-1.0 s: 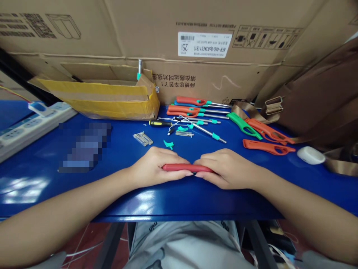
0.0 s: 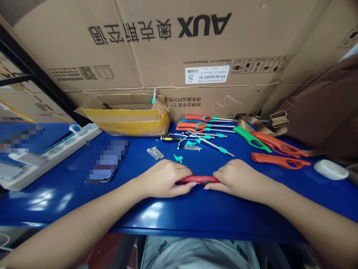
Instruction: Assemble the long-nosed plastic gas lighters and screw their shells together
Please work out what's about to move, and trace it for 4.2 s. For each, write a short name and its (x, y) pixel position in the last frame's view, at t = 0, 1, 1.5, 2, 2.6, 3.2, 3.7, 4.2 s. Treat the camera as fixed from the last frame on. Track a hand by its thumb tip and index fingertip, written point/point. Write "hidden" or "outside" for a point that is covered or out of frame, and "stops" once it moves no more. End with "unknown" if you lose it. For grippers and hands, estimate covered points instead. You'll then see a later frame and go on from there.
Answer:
red long-nosed gas lighter: (202, 179) (198, 178) (188, 164) (187, 166) (196, 169) stops
left hand: (193, 186)/(188, 185) (191, 183)/(183, 179) (183, 168)/(171, 168) (188, 173)/(168, 167) (194, 178)/(183, 174) (193, 181)/(182, 177) (196, 179)/(180, 180) (195, 180)/(181, 179)
right hand: (206, 188)/(221, 184) (209, 186)/(221, 184) (229, 170)/(227, 169) (218, 172)/(223, 177) (213, 174)/(217, 176) (212, 177)/(217, 182) (212, 173)/(211, 176) (212, 175)/(211, 176)

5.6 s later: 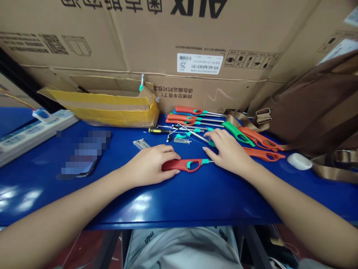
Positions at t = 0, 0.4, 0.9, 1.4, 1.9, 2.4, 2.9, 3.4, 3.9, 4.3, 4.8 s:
red long-nosed gas lighter: (189, 165) (189, 164) (195, 166) stops
black and yellow screwdriver: (157, 131) (157, 131) (157, 131) (157, 131) (157, 131) (153, 135) (154, 127) (186, 147) (159, 144) (163, 141) (166, 141)
left hand: (176, 170)/(180, 162) (172, 169)/(173, 162) (176, 172)/(179, 165) (176, 171)/(180, 163) (161, 138)/(162, 132) (153, 138)/(155, 132) (160, 135)/(163, 129) (186, 186)/(186, 181) (183, 179)/(174, 178) (183, 178)/(175, 179) (181, 173)/(172, 178)
right hand: (205, 148)/(204, 139) (211, 141)/(211, 139) (208, 144)/(207, 142) (211, 143)/(208, 141) (211, 144)/(207, 141) (211, 144)/(208, 143) (205, 145)/(204, 134) (188, 151)/(178, 147) (163, 144)/(153, 139) (162, 144)/(157, 139) (165, 143)/(160, 139)

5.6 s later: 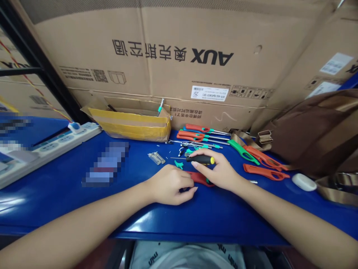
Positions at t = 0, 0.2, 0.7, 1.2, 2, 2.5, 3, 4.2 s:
red long-nosed gas lighter: (204, 179) (203, 179) (205, 179) (207, 180) (206, 181) (207, 181) (207, 181) (222, 193)
black and yellow screwdriver: (200, 159) (201, 161) (201, 157) (227, 157) (227, 157) (227, 158) stops
left hand: (195, 189)/(187, 193) (196, 193)/(187, 196) (196, 191)/(189, 195) (193, 174)/(189, 168) (196, 175)/(197, 176) (196, 175)/(196, 177) (193, 176)/(195, 177) (203, 199)/(207, 187)
right hand: (193, 163)/(190, 158) (194, 166)/(190, 160) (194, 161)/(191, 156) (227, 144)/(226, 155) (228, 144)/(226, 155) (226, 147)/(225, 157) (226, 149)/(224, 159) (226, 157)/(224, 157)

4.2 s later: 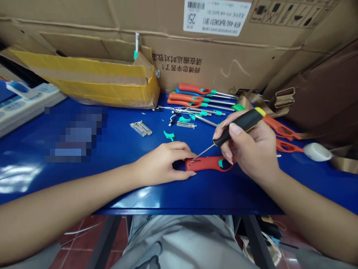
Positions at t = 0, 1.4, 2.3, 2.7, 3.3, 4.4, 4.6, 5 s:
black and yellow screwdriver: (232, 129) (228, 136) (230, 142) (216, 135) (209, 128) (213, 148) (218, 151) (219, 151)
right hand: (230, 124)/(227, 125) (224, 132)/(224, 132) (224, 141)/(222, 137) (208, 148)/(204, 113) (204, 134)/(199, 104) (218, 153)/(200, 131) (227, 154)/(202, 137) (226, 154)/(201, 129)

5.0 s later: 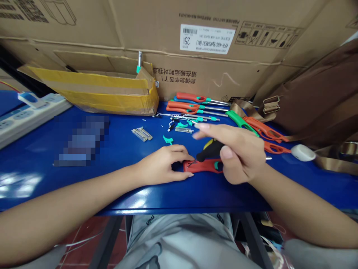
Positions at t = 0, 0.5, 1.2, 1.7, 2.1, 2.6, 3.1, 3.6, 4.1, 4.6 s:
red long-nosed gas lighter: (214, 166) (214, 166) (213, 167) (211, 166) (212, 166) (213, 165) (211, 166) (211, 167) (208, 170) (206, 169)
right hand: (215, 153)/(194, 133) (216, 149)/(198, 125) (206, 152)/(197, 133) (206, 153)/(195, 131) (209, 151)/(197, 127) (215, 145)/(198, 124) (212, 152)/(197, 130) (205, 153)/(197, 134) (207, 158)/(198, 141) (201, 155)/(200, 143)

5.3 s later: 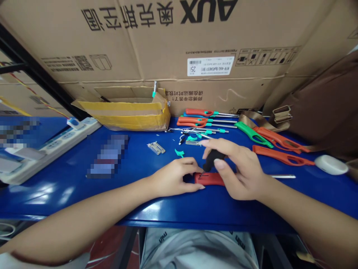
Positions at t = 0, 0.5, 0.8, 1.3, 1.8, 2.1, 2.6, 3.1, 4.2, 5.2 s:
red long-nosed gas lighter: (219, 179) (216, 180) (218, 178) (218, 180) (213, 180) (219, 179) (218, 178) (210, 179) (213, 177) (209, 173)
black and yellow screwdriver: (212, 159) (216, 163) (213, 158) (211, 163) (217, 169) (211, 159) (213, 160) (217, 167) (211, 161) (223, 148)
left hand: (205, 189)/(206, 178) (204, 189)/(205, 179) (204, 187)/(206, 178) (204, 187)/(206, 178) (205, 186)/(205, 179) (204, 186)/(205, 178) (204, 186)/(206, 177) (205, 186)/(206, 177) (203, 185)/(206, 178) (194, 189)/(193, 177)
right hand: (214, 162)/(202, 147) (209, 165)/(203, 155) (212, 164)/(200, 143) (208, 167)/(200, 156) (205, 174)/(202, 160) (211, 164)/(201, 149) (208, 165)/(203, 154) (204, 169)/(201, 160) (211, 169)/(195, 153) (215, 153)/(209, 141)

